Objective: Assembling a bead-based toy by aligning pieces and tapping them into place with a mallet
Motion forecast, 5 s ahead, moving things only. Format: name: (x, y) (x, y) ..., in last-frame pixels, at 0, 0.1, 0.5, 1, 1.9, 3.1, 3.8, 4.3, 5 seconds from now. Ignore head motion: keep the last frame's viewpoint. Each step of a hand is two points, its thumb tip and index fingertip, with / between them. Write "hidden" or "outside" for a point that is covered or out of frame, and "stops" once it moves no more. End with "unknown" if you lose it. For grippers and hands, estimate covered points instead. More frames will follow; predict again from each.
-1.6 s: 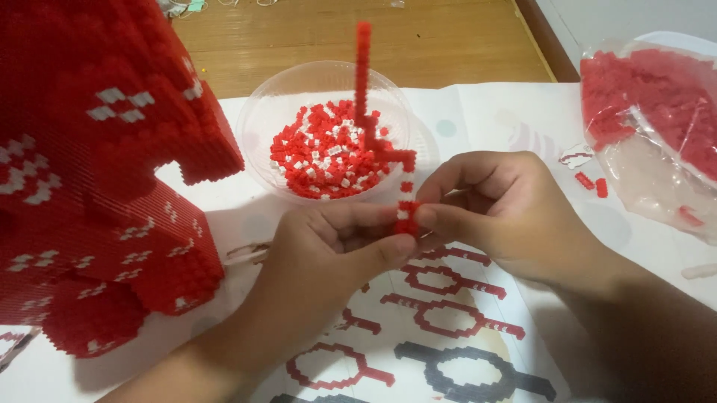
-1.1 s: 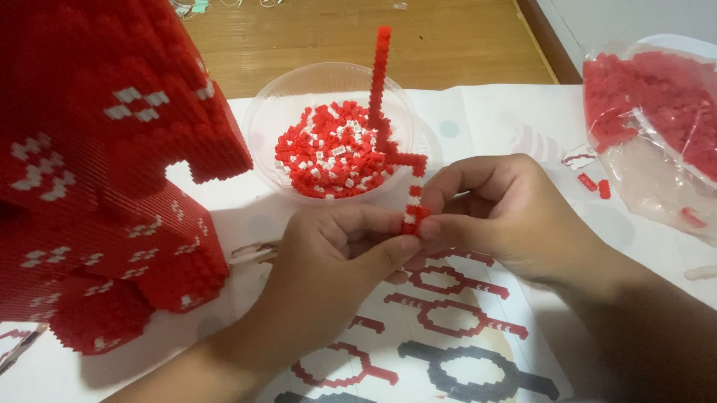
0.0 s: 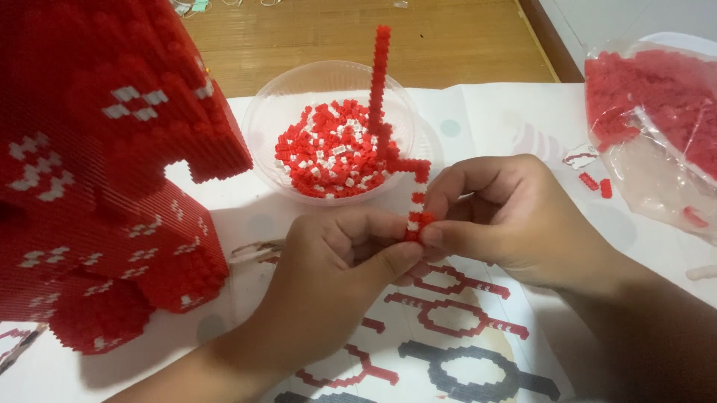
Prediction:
red and white zigzag brick assembly: (408, 166) (408, 166) (409, 166) (410, 166) (413, 159) (441, 200) (369, 353) (363, 356) (323, 345)
left hand: (421, 246)/(433, 233) (422, 248)/(432, 233) (423, 248)/(434, 236) (423, 250)/(430, 236) (423, 245)/(433, 228) (431, 271)/(419, 280) (396, 326)/(402, 298) (363, 358)/(360, 349) (330, 342)/(322, 342)
right hand: (422, 234)/(434, 223) (423, 236)/(434, 222) (425, 237)/(435, 222) (424, 236)/(435, 223) (424, 232)/(433, 220) (424, 250)/(430, 255) (409, 328)/(426, 313) (635, 301)/(647, 269) (690, 274)/outside

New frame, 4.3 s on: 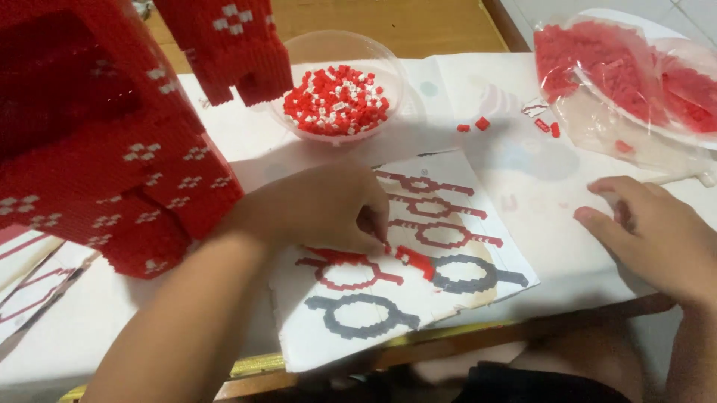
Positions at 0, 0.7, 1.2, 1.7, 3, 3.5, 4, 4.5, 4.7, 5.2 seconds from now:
red and white zigzag brick assembly: (379, 253) (346, 245) (342, 246) (345, 246) (346, 243) stops
small white mallet: (676, 177) (676, 177) (650, 202) (630, 221) (603, 190) (461, 214) (435, 224) (438, 226) (494, 203) (580, 168)
left hand: (379, 253)/(375, 250) (352, 242)/(345, 243) (356, 241)/(359, 232) (362, 243)/(353, 238) (366, 243)/(357, 233) stops
right hand: (583, 213)/(592, 192) (627, 203)/(648, 216) unknown

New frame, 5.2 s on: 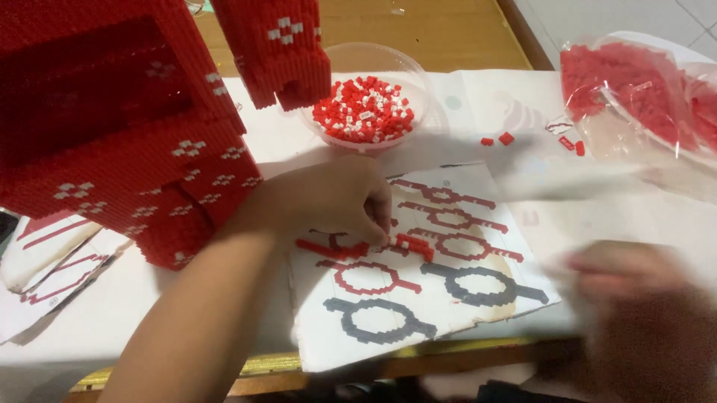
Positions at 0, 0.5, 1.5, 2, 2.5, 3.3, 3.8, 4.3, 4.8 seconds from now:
red and white zigzag brick assembly: (370, 246) (368, 246) (367, 244) (369, 248) (370, 247) (398, 236) (408, 221) (413, 236) (374, 246)
small white mallet: (605, 185) (458, 242) (686, 243) (542, 250) (467, 254) (473, 194) stops
left hand: (382, 243)/(379, 241) (384, 243)/(380, 240) (382, 243)/(377, 241) (384, 243)/(380, 242) (383, 243)/(381, 240) (414, 236)/(409, 228) (430, 215)/(425, 207) (427, 230)/(424, 226) (379, 244)/(381, 246)
right hand: (568, 287)/(551, 279) (513, 284)/(498, 276) (596, 275)/(566, 274) (579, 284)/(557, 268) (511, 303)/(513, 296) (468, 200)/(456, 215) (455, 207)/(456, 217) (454, 218)/(467, 230) (501, 227)/(503, 200)

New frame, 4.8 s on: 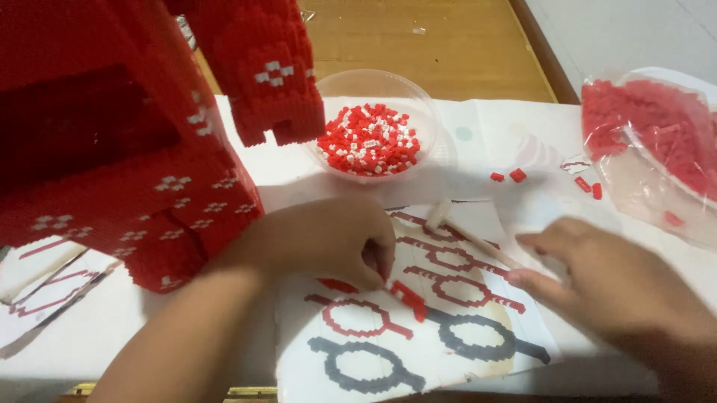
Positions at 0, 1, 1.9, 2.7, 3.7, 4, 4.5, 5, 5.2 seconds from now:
red and white zigzag brick assembly: (370, 285) (359, 285) (360, 286) (361, 287) (369, 285) (371, 282) (406, 256) (439, 168) (408, 153)
small white mallet: (482, 244) (458, 282) (486, 300) (511, 287) (558, 253) (575, 240) (478, 233) (489, 233) (489, 233)
left hand: (376, 284)/(378, 286) (371, 290)/(372, 281) (370, 291)/(372, 282) (371, 292)/(375, 283) (375, 289)/(377, 281) (384, 287)/(384, 283) (424, 252)/(423, 247) (432, 202)/(448, 191) (442, 197)/(433, 169)
right hand: (508, 273)/(513, 242) (558, 327)/(559, 303) (569, 346)/(552, 331) (600, 337)/(551, 317) (556, 363)/(498, 325) (602, 292)/(593, 306) (480, 238)/(463, 220) (470, 191)/(456, 188) (443, 195)/(437, 184)

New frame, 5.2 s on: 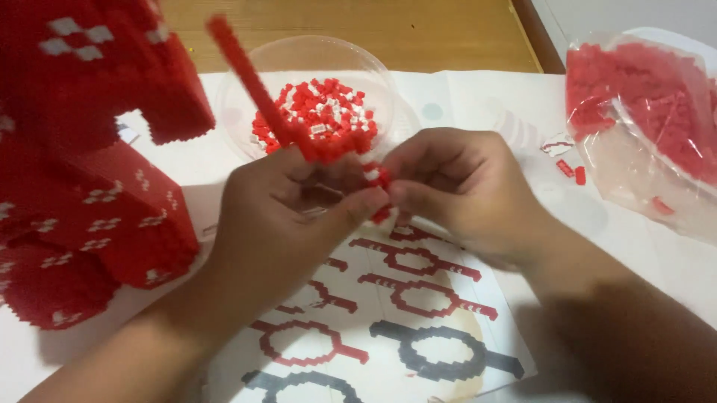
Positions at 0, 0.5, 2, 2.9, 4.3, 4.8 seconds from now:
red and white zigzag brick assembly: (342, 146) (342, 138) (363, 133) (368, 164) (385, 171) (374, 176)
left hand: (382, 202)/(374, 165) (370, 185)/(361, 171) (386, 226)/(383, 174) (389, 227)/(395, 224) (397, 226)/(404, 233) (386, 225)/(397, 207)
right hand: (389, 195)/(383, 181) (378, 188)/(380, 177) (411, 209)/(418, 217) (406, 250)/(421, 237) (401, 246)/(426, 242) (492, 95)/(513, 128)

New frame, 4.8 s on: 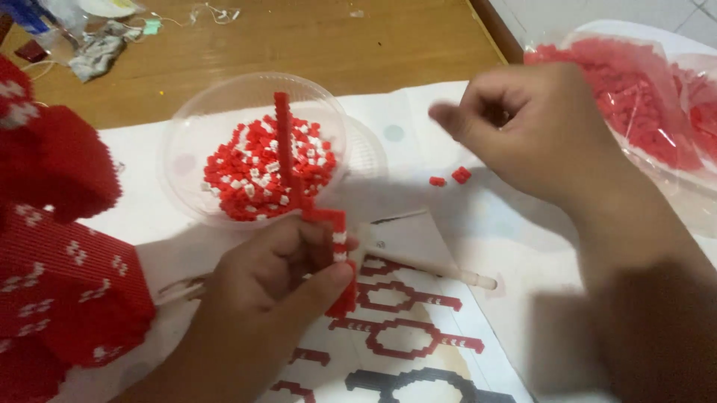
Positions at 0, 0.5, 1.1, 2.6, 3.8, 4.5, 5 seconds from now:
red and white zigzag brick assembly: (324, 215) (317, 203) (324, 205) (340, 199) (334, 202) (332, 218) (322, 221)
small oblong red brick: hidden hidden (512, 157) (392, 233) (371, 236) (365, 242) (354, 243)
left hand: (342, 268)/(354, 245) (344, 268)/(340, 224) (347, 276)/(342, 226) (368, 322)/(354, 236) (356, 293)/(365, 257) (349, 279)/(350, 280) (339, 275)/(347, 275)
right hand: (439, 114)/(467, 145) (528, 181)/(549, 182) (534, 174)/(535, 182) (397, 229)/(390, 219) (375, 241)/(372, 220) (367, 252)/(371, 230) (353, 250)/(355, 242)

